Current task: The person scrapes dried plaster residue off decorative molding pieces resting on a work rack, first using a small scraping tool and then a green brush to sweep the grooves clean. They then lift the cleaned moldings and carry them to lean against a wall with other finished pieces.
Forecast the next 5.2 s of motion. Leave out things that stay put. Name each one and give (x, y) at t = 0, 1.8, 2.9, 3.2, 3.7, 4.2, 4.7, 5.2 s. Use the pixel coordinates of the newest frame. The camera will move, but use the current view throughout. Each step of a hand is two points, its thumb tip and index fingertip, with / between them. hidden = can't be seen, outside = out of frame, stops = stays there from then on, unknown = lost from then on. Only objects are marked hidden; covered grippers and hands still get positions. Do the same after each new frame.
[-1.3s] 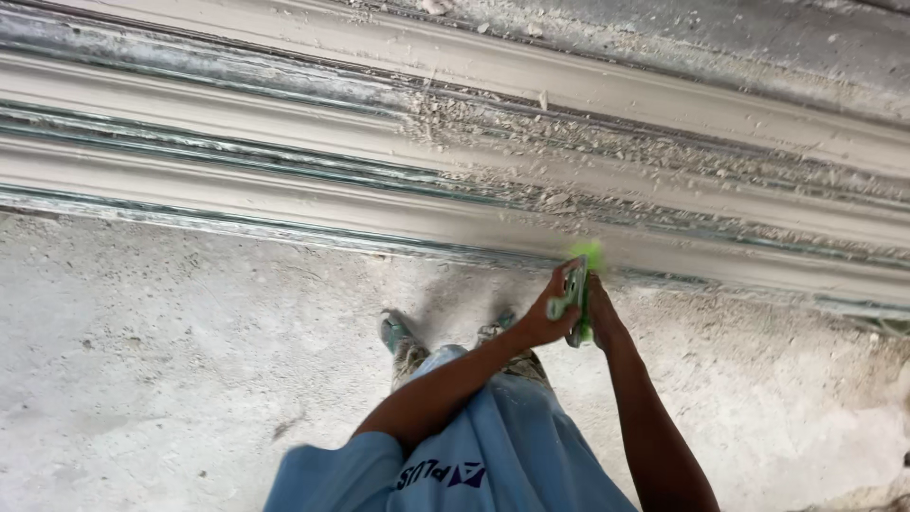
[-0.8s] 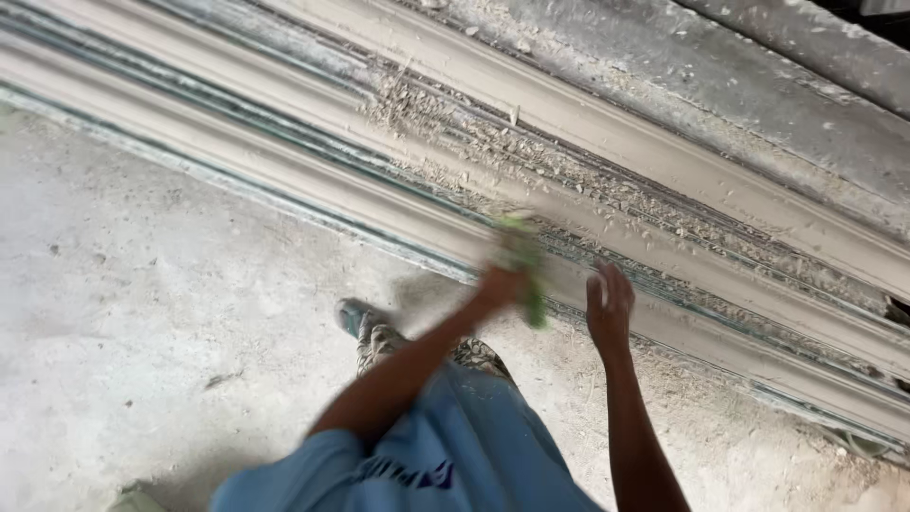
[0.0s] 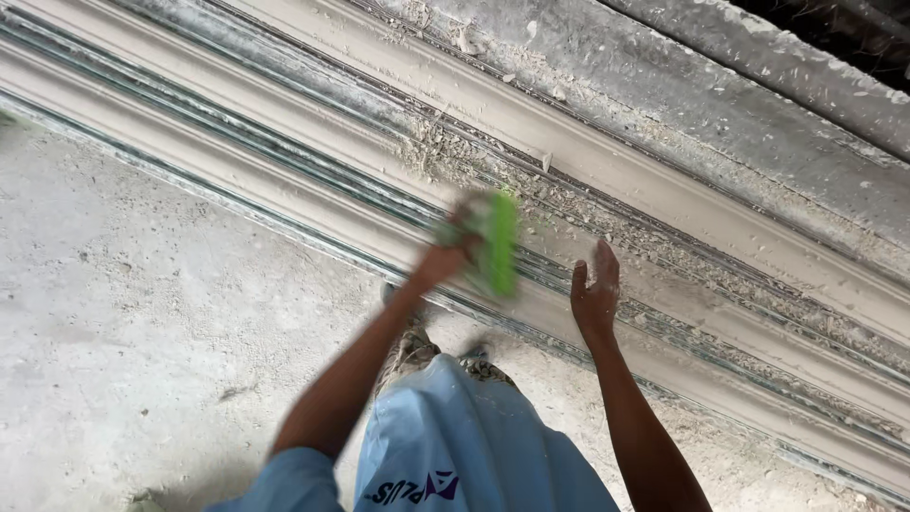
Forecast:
green hand brush: (491, 243) (430, 95) (574, 157) outside (675, 134) (726, 193) (505, 87) (527, 81)
left hand: (479, 237)/(481, 201) (404, 105)/(409, 64) (561, 127)/(571, 82) outside (671, 119)/(687, 59) (738, 157)/(725, 136) (528, 41)/(507, 16) (519, 84)/(512, 44)
right hand: (580, 260)/(590, 247) (570, 212)/(590, 194) (588, 216)/(612, 199) (639, 235)/(669, 222) (676, 236)/(702, 227) (766, 219)/(782, 197) (753, 224)/(774, 204) (771, 277)/(757, 301)

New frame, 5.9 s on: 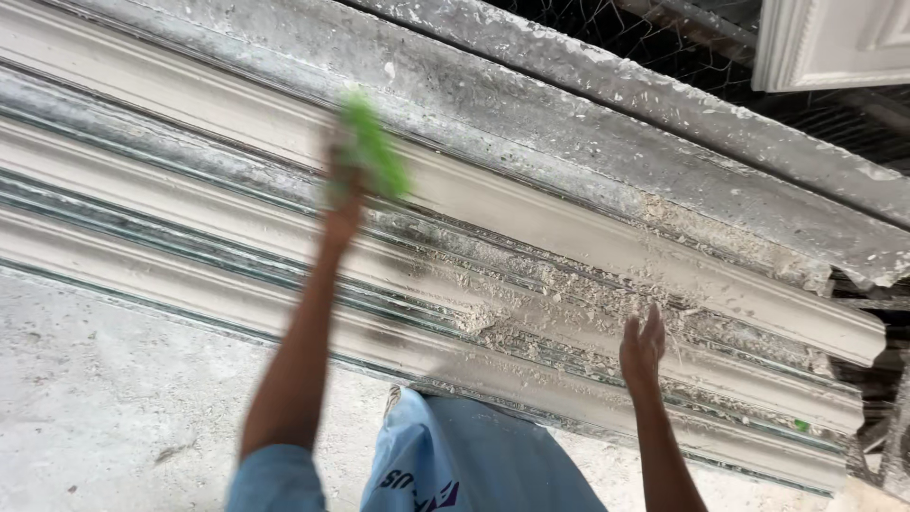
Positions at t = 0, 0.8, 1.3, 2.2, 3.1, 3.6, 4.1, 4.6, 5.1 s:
green hand brush: (365, 149) (364, 249) (295, 229) (590, 373) (397, 316) (319, 312) (519, 388) (645, 460) (595, 435)
left hand: (358, 175)/(333, 136) (355, 247)/(332, 212) (307, 248)/(281, 209) (570, 363)/(565, 332) (436, 311)/(399, 278) (338, 323)/(311, 288) (492, 406)/(479, 368) (632, 463)/(629, 422) (578, 440)/(570, 414)
right hand: (631, 313)/(653, 301) (633, 391)/(623, 392) (637, 389)/(627, 388) (641, 396)/(655, 370) (662, 408)/(665, 396) (640, 427)/(640, 433) (659, 455)/(636, 441) (679, 445)/(639, 432) (718, 460)/(678, 451)

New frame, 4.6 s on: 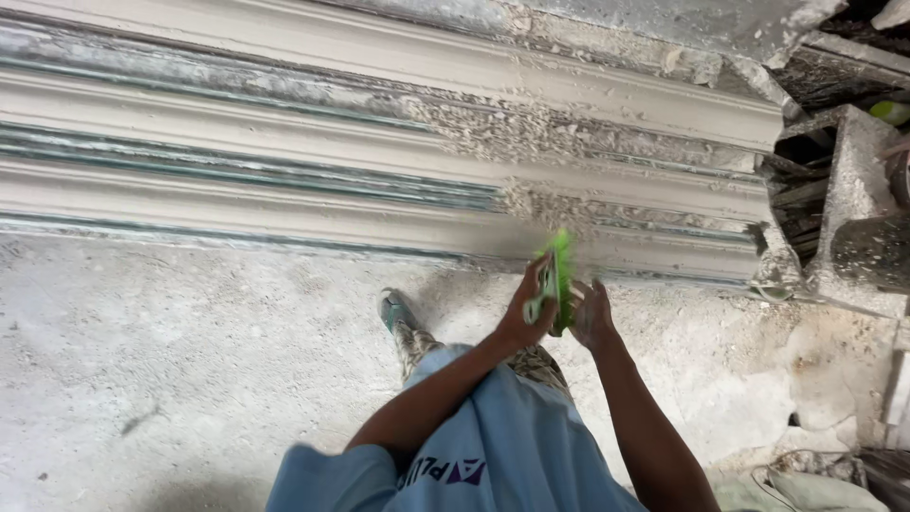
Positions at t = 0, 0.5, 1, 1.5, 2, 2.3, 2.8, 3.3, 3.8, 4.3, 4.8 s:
green hand brush: (555, 283) (513, 281) (586, 280) (484, 244) (611, 215) (541, 225) (435, 194) (488, 189) (545, 185) (582, 184) (565, 164)
left hand: (544, 291)/(533, 251) (497, 289)/(482, 264) (589, 282)/(565, 255) (506, 245)/(442, 223) (605, 219)/(576, 178) (542, 196)/(513, 161) (450, 180)/(413, 152) (487, 198)/(466, 168) (517, 180)/(511, 149) (555, 158)/(544, 131) (550, 148)/(534, 109)
right hand: (596, 272)/(563, 276) (643, 284)/(608, 289) (704, 282)/(668, 277) (755, 286)/(735, 281) (715, 244)/(728, 220) (694, 250)/(700, 228) (675, 213)/(674, 190) (711, 211)/(713, 192) (663, 168)/(662, 146) (642, 145)/(643, 115) (637, 149)/(643, 120)

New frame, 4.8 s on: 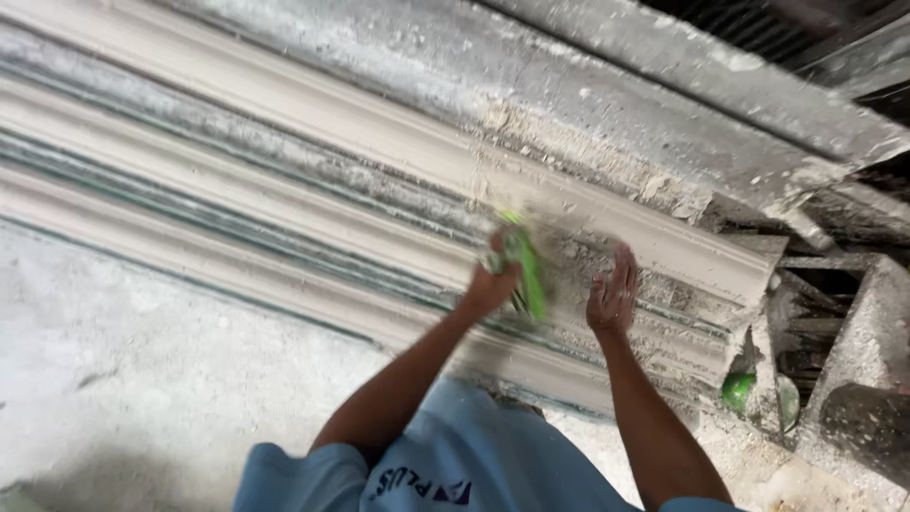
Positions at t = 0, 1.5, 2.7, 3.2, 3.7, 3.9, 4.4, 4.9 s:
green hand brush: (520, 266) (389, 72) (575, 140) (721, 220) (747, 270) (696, 216) (699, 257) (546, 250)
left hand: (509, 246)/(502, 203) (379, 47)/(369, 35) (569, 118)/(556, 91) (711, 200)/(703, 150) (734, 229)/(728, 193) (684, 208)/(694, 175) (679, 273)/(692, 225) (546, 225)/(533, 192)
right hand: (598, 271)/(616, 239) (603, 276)/(626, 252) (631, 279)/(664, 256) (707, 283)/(718, 259) (774, 234)/(728, 234) (776, 274)/(755, 271) (740, 286)/(703, 289) (733, 320)/(699, 319)

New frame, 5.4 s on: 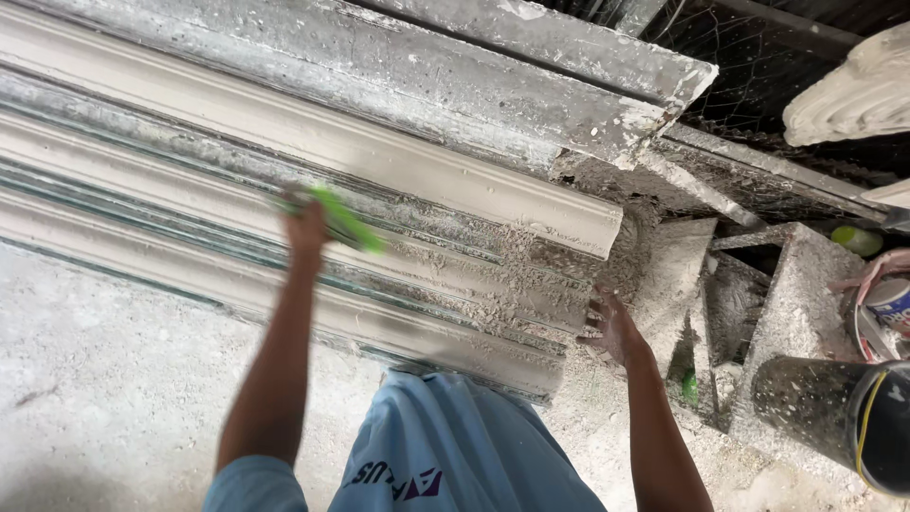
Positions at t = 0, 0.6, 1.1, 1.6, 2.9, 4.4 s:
green hand brush: (337, 219) (349, 222) (352, 231) (482, 285) (327, 331) (593, 303)
left hand: (345, 191)/(328, 163) (355, 201)/(372, 192) (348, 227)/(335, 187) (458, 288)/(441, 243) (359, 338)/(330, 308) (592, 278)/(583, 236)
right hand: (608, 275)/(599, 277) (612, 341)/(615, 336) (600, 358)/(604, 350) (608, 339)/(588, 323) (605, 362)/(587, 367) (638, 283)/(647, 264)

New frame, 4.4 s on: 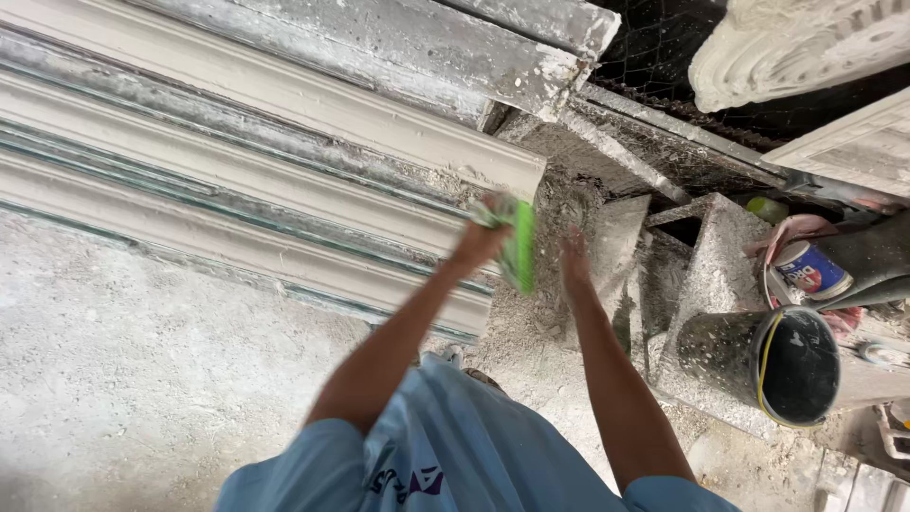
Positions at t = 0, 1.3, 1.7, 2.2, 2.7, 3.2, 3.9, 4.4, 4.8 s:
green hand brush: (515, 242) (470, 126) (466, 129) (417, 214) (255, 328) (10, 407) outside outside outside
left hand: (513, 217)/(505, 177) (451, 122)/(440, 87) (459, 107)/(451, 78) (396, 211)/(394, 187) (268, 353)/(257, 329) (33, 442)/(12, 413) outside outside outside
right hand: (556, 223)/(568, 211) (601, 199)/(608, 204) (561, 166)/(570, 165) (487, 195)/(473, 208) (373, 250)/(342, 266) (140, 302)/(135, 326) outside outside outside

